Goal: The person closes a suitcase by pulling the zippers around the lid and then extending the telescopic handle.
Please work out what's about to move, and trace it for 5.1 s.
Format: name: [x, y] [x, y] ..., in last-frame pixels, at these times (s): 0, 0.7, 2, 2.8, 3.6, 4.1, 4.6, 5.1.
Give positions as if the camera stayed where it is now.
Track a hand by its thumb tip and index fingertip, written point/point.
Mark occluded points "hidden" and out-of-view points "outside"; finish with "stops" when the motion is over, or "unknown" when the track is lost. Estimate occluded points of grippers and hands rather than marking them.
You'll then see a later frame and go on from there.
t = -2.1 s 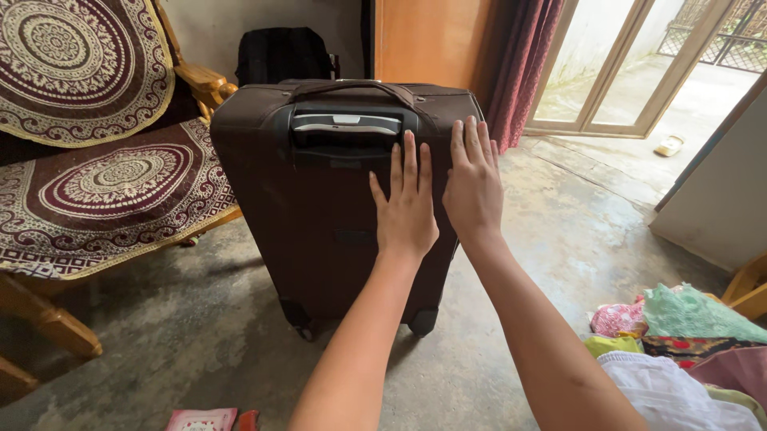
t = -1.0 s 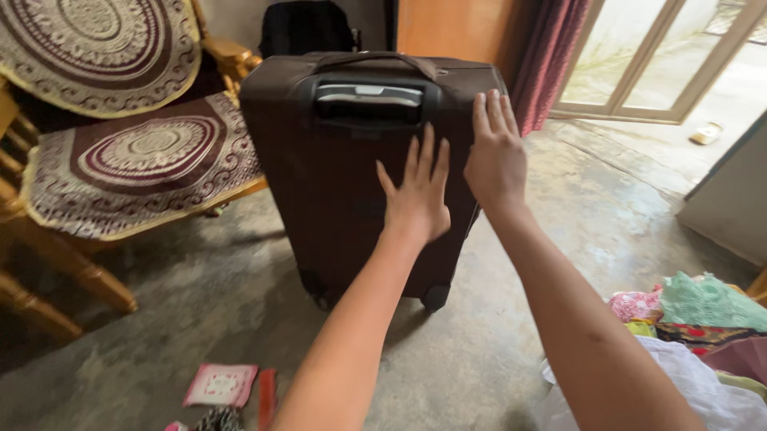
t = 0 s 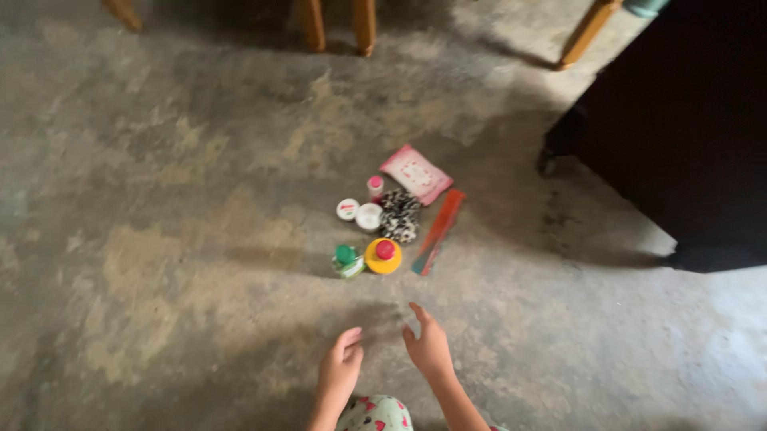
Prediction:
left hand: [359, 352]/[355, 332] [360, 233]/[356, 205] [346, 229]/[358, 216] [401, 267]/[411, 259] outside outside outside outside
right hand: [407, 329]/[415, 304] [370, 219]/[370, 196] [415, 220]/[408, 216] [479, 237]/[456, 236] outside outside outside outside

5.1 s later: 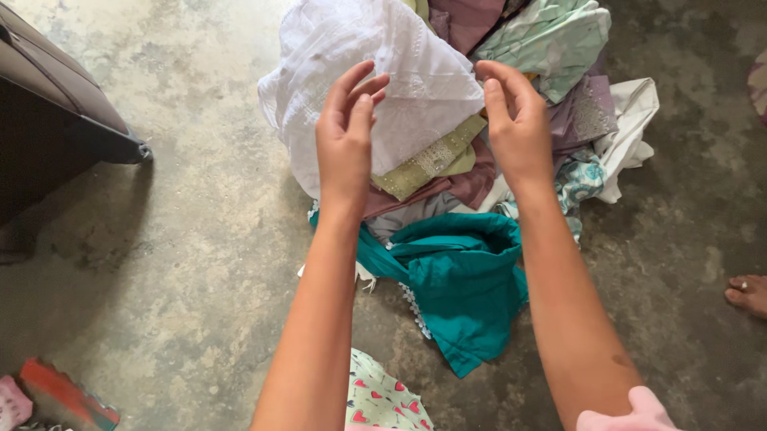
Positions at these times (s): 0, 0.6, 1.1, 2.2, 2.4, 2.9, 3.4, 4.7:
left hand: [366, 95]/[371, 62] [380, 170]/[373, 115] [378, 177]/[370, 117] [91, 195]/[16, 139] [26, 213]/outside outside outside unknown
right hand: [487, 84]/[481, 68] [540, 116]/[549, 84] [514, 127]/[522, 92] [106, 160]/[65, 102] [52, 183]/[3, 125] outside outside unknown

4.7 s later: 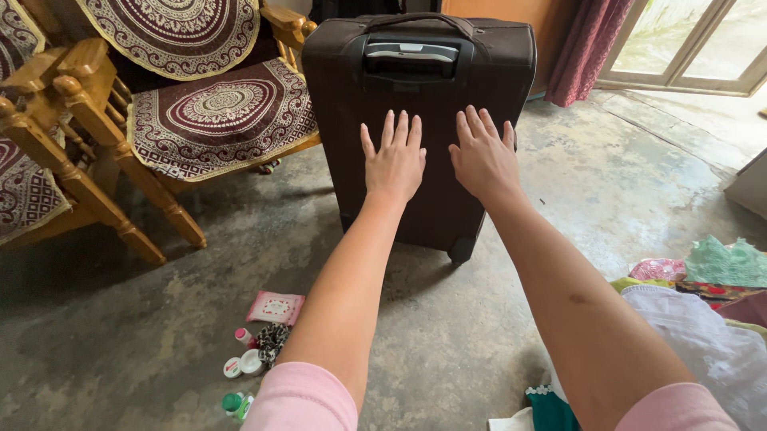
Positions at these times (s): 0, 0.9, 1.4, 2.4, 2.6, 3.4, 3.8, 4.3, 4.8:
left hand: [422, 152]/[415, 116] [427, 79]/[423, 30] [431, 69]/[421, 22] [422, 73]/[419, 32] [418, 76]/[417, 31] [428, 40]/[390, 8] [436, 55]/[396, 32] [421, 53]/[403, 35] [399, 64]/[394, 66]
right hand: [454, 149]/[463, 111] [456, 66]/[461, 27] [454, 63]/[460, 22] [444, 67]/[461, 23] [440, 67]/[457, 19] [397, 75]/[422, 40] [458, 58]/[499, 36] [436, 64]/[487, 54] [457, 95]/[486, 75]

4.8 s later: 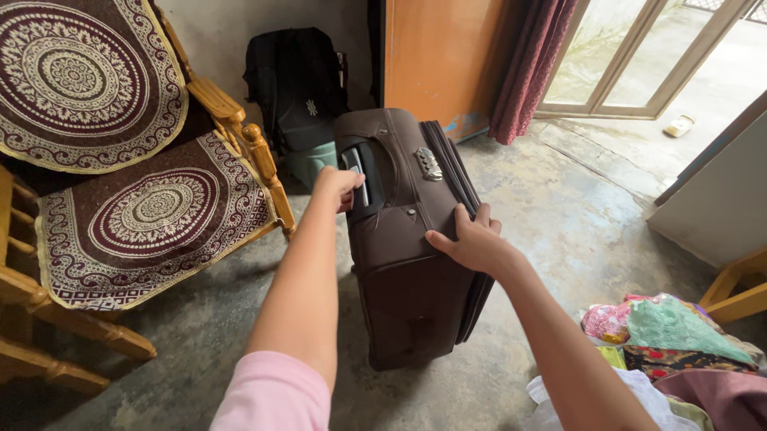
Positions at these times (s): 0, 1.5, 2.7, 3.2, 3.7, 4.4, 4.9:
left hand: [362, 180]/[356, 181] [337, 184]/[337, 197] [332, 194]/[334, 204] [327, 201]/[333, 198] [328, 200]/[332, 196] [298, 63]/[306, 67] [311, 71]/[318, 74]
right hand: [432, 244]/[454, 211] [390, 195]/[405, 178] [382, 203]/[393, 188] [380, 204]/[394, 187] [380, 205]/[393, 187] [383, 209]/[398, 190] [381, 214]/[395, 192]

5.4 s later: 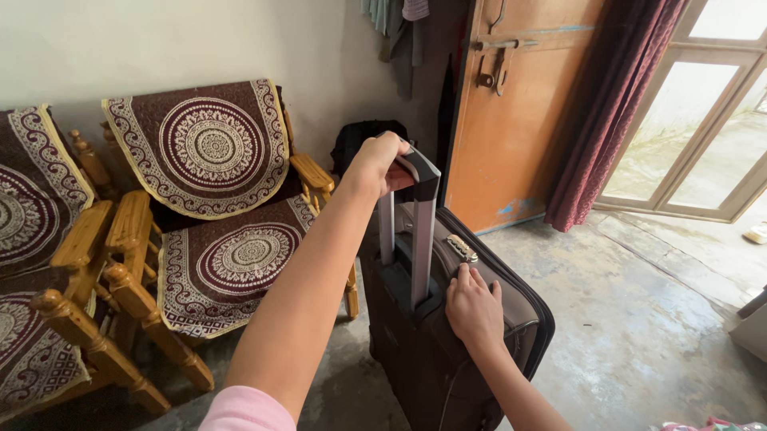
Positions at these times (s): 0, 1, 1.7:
left hand: [405, 143]/[411, 148] [401, 186]/[405, 189] [397, 190]/[402, 196]
right hand: [454, 282]/[466, 266] [448, 282]/[460, 269] [457, 230]/[456, 235]

